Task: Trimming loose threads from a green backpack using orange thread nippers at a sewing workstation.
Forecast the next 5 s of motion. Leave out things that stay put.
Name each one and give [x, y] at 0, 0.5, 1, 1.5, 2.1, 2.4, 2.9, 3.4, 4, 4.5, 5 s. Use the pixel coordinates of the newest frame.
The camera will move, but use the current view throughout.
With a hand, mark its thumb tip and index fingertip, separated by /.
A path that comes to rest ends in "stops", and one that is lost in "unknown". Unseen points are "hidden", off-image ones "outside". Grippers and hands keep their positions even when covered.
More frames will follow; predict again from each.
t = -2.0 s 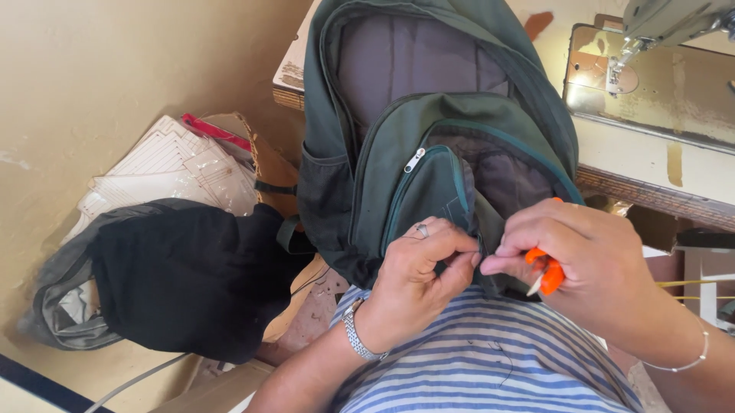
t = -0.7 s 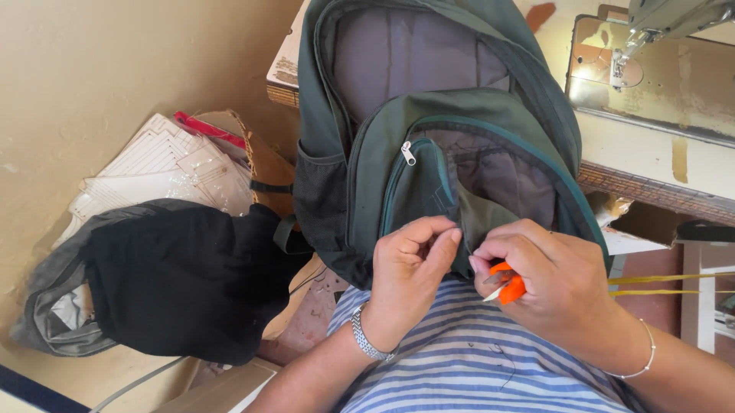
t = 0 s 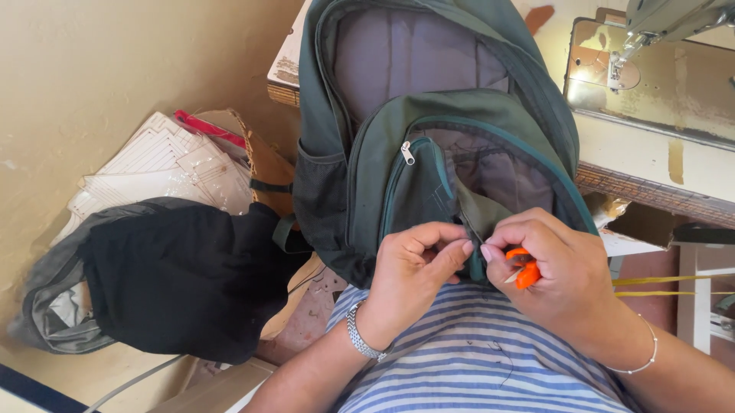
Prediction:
orange thread nippers: [524, 268] [544, 256] [516, 300] [525, 290] [530, 219] [570, 262] [537, 282] [531, 280] [556, 312] [539, 247] [549, 297]
left hand: [470, 247]/[472, 245] [437, 229]/[443, 231] [465, 241]/[467, 236] [471, 240]/[467, 243] [487, 264]/[488, 271] [485, 260]/[477, 262] [485, 255]/[481, 261] [487, 259]/[482, 262] [481, 248]/[474, 254] [472, 260]/[478, 278] [491, 263]/[484, 256]
right hand: [491, 243]/[499, 247] [522, 224]/[531, 232] [508, 261]/[499, 270] [483, 252]/[497, 243] [489, 235]/[486, 233] [558, 278]/[554, 228] [521, 292]/[520, 255] [517, 291]/[512, 256] [543, 336]/[524, 282] [492, 245]/[492, 251] [512, 261]/[510, 254]

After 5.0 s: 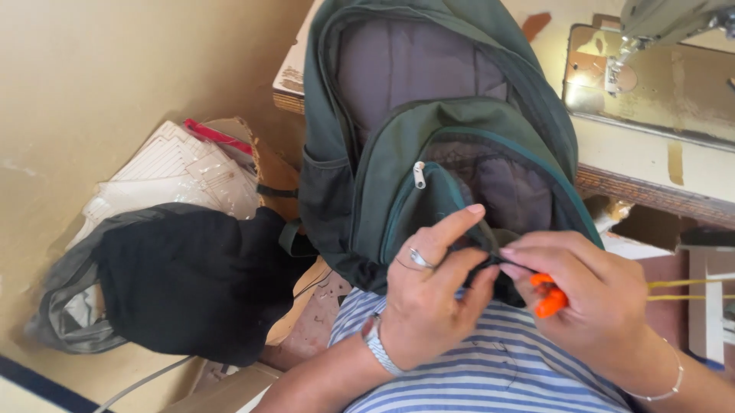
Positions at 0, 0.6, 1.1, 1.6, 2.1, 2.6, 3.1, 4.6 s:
orange thread nippers: [549, 296] [565, 306] [592, 312] [518, 342] [541, 259] [534, 257] [526, 260] [531, 301]
left hand: [491, 263]/[484, 256] [496, 249]/[496, 259] [490, 268]/[505, 266] [503, 271]/[496, 263] [487, 267]/[481, 260] [483, 269]/[477, 260] [486, 271]/[480, 264] [494, 278]/[489, 279]
right hand: [512, 261]/[510, 255] [520, 268]/[534, 259] [543, 266]/[553, 261] [512, 306]/[508, 298] [527, 264]/[534, 234] [518, 264]/[528, 235] [512, 269]/[514, 240] [502, 263]/[517, 259]

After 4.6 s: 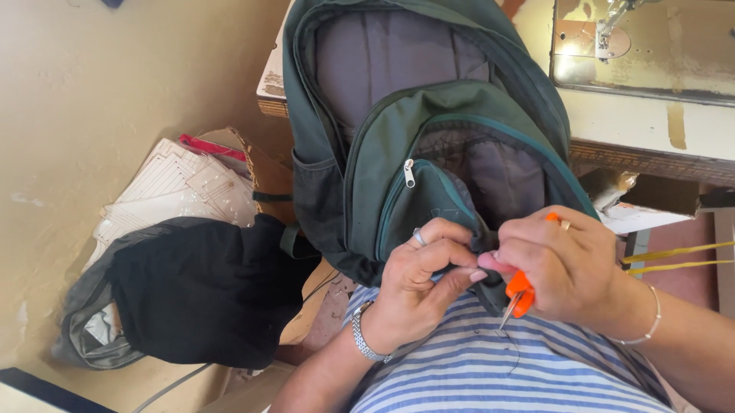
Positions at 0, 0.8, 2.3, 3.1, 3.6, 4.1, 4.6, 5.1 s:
orange thread nippers: [521, 290] [537, 261] [533, 243] [555, 260] [540, 276] [535, 294] [509, 304] [530, 297]
left hand: [483, 269]/[478, 271] [460, 249]/[459, 259] [470, 246]/[473, 253] [473, 248]/[472, 250] [470, 247]/[489, 246] [477, 257]/[468, 224] [471, 235]/[469, 250] [482, 248]/[490, 256]
right hand: [489, 254]/[504, 248] [469, 264]/[496, 242] [504, 270]/[524, 223] [502, 251]/[497, 226] [480, 253]/[500, 236] [507, 245]/[503, 250] [484, 265]/[487, 263] [535, 276]/[503, 286]

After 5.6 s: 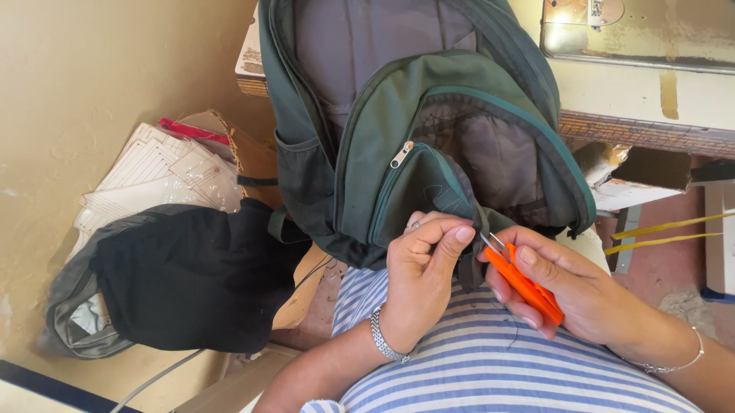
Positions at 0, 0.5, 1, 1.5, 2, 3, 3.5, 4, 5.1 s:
orange thread nippers: [519, 278] [528, 262] [518, 279] [518, 280] [518, 270] [519, 256] [515, 253] stops
left hand: [470, 228]/[477, 233] [475, 233]/[479, 244] [472, 228]/[478, 237] [471, 231]/[478, 237] [475, 232]/[481, 240] [478, 232]/[488, 237] [485, 240]/[488, 238] [477, 234]/[483, 233] [481, 241]/[481, 237]
right hand: [517, 252]/[490, 264] [536, 230]/[505, 253] [518, 250]/[488, 268] [518, 250]/[487, 270] [524, 238]/[499, 263] [512, 261]/[501, 263] [507, 257]/[502, 271] [507, 259]/[505, 274] [505, 261]/[506, 278]

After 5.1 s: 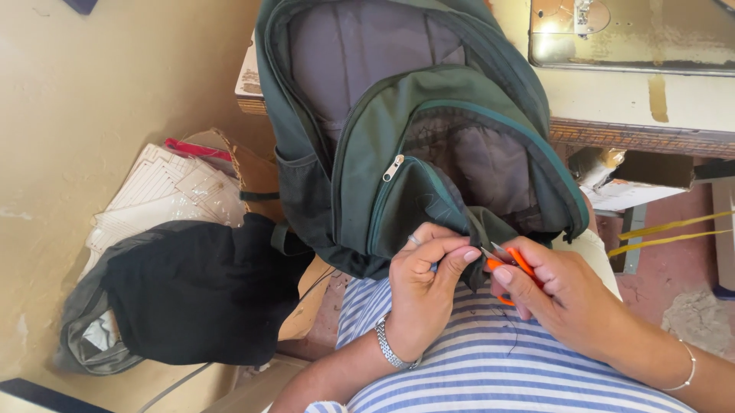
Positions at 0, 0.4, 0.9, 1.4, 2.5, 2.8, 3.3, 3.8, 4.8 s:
green backpack: [413, 126] [413, 127] [413, 128] [414, 127] [410, 132] [411, 120] [447, 99] [429, 107] [421, 105]
orange thread nippers: [508, 265] [516, 267] [512, 263] [515, 281] [558, 234] [554, 229] [660, 102] [717, 28] [717, 28]
left hand: [474, 250]/[475, 246] [485, 257]/[479, 242] [483, 256]/[482, 247] [472, 254]/[471, 259] [449, 233]/[458, 239] [474, 230]/[496, 215] [467, 225]/[475, 215] [460, 99]/[453, 98] [445, 116]/[437, 128]
right hand: [500, 268]/[503, 285] [505, 270]/[510, 283] [505, 263]/[504, 281] [498, 265]/[486, 282] [501, 245]/[503, 248] [499, 242]/[499, 241] [663, 118]/[672, 80] [676, 57]/[664, 48] [555, 168]/[547, 182]

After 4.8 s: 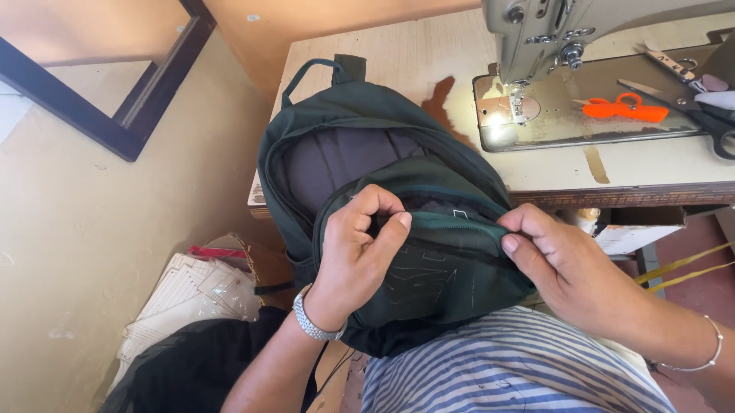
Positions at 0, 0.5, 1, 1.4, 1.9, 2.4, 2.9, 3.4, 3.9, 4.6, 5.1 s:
orange thread nippers: [621, 110] [621, 110] [621, 110] [621, 110] [621, 110] [621, 110] [621, 110] [621, 110] [621, 110] [592, 118] [621, 122]
left hand: [403, 216]/[400, 225] [409, 225]/[408, 228] [432, 255]/[435, 246] [437, 266]/[440, 266] [445, 264]/[444, 260] [433, 305]/[456, 319] [434, 317]/[453, 339] [444, 299]/[462, 314] [474, 301]/[481, 297] [506, 299]/[497, 301] [503, 296]/[495, 307]
right hand: [508, 239]/[507, 251] [494, 251]/[499, 259] [481, 275]/[470, 235] [521, 260]/[512, 260] [523, 268]/[505, 268] [468, 294]/[464, 306] [482, 271]/[469, 273] [477, 280]/[478, 286] [480, 276]/[479, 278] [630, 123]/[605, 105] [657, 136]/[644, 123]

